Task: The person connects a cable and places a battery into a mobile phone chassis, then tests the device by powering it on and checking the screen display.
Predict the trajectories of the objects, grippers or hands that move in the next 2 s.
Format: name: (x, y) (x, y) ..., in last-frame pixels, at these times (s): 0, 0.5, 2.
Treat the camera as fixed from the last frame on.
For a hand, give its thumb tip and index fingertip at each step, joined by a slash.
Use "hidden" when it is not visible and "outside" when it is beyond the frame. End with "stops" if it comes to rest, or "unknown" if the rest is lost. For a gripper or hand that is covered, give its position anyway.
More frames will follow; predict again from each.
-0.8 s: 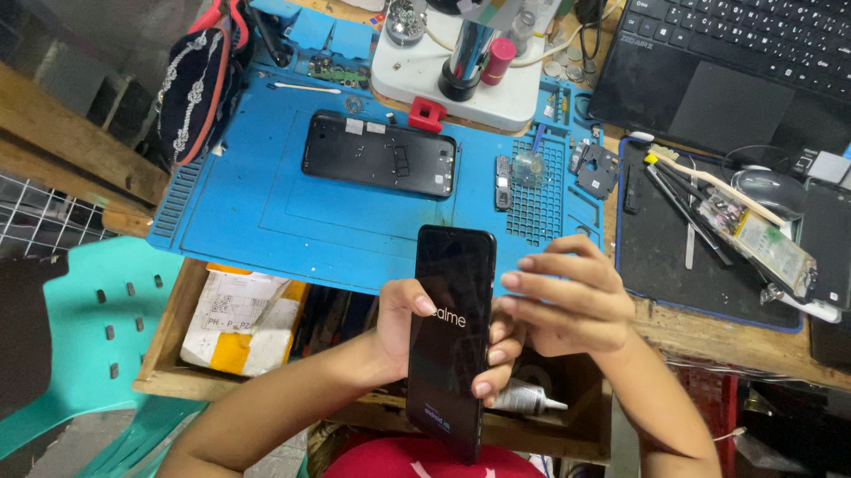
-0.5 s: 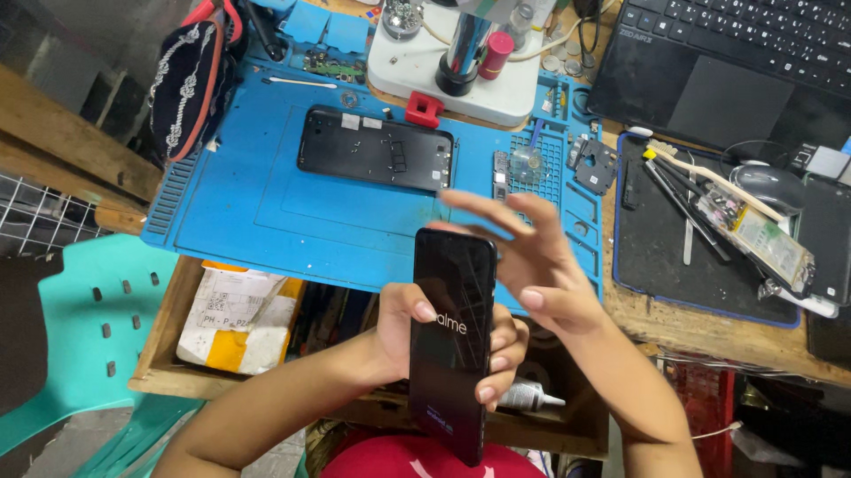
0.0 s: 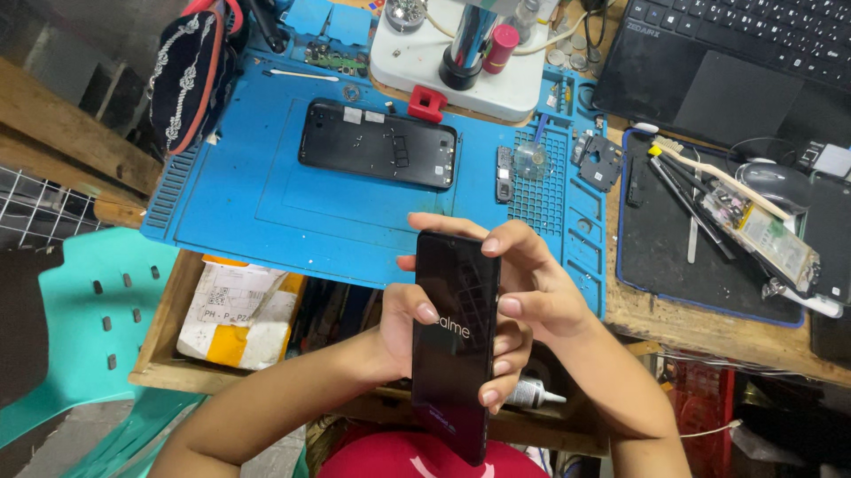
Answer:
left hand: (421, 311)/(487, 350) (417, 324)/(513, 332) (406, 308)/(493, 339)
right hand: (505, 299)/(493, 251) (510, 309)/(512, 265) (504, 310)/(489, 265)

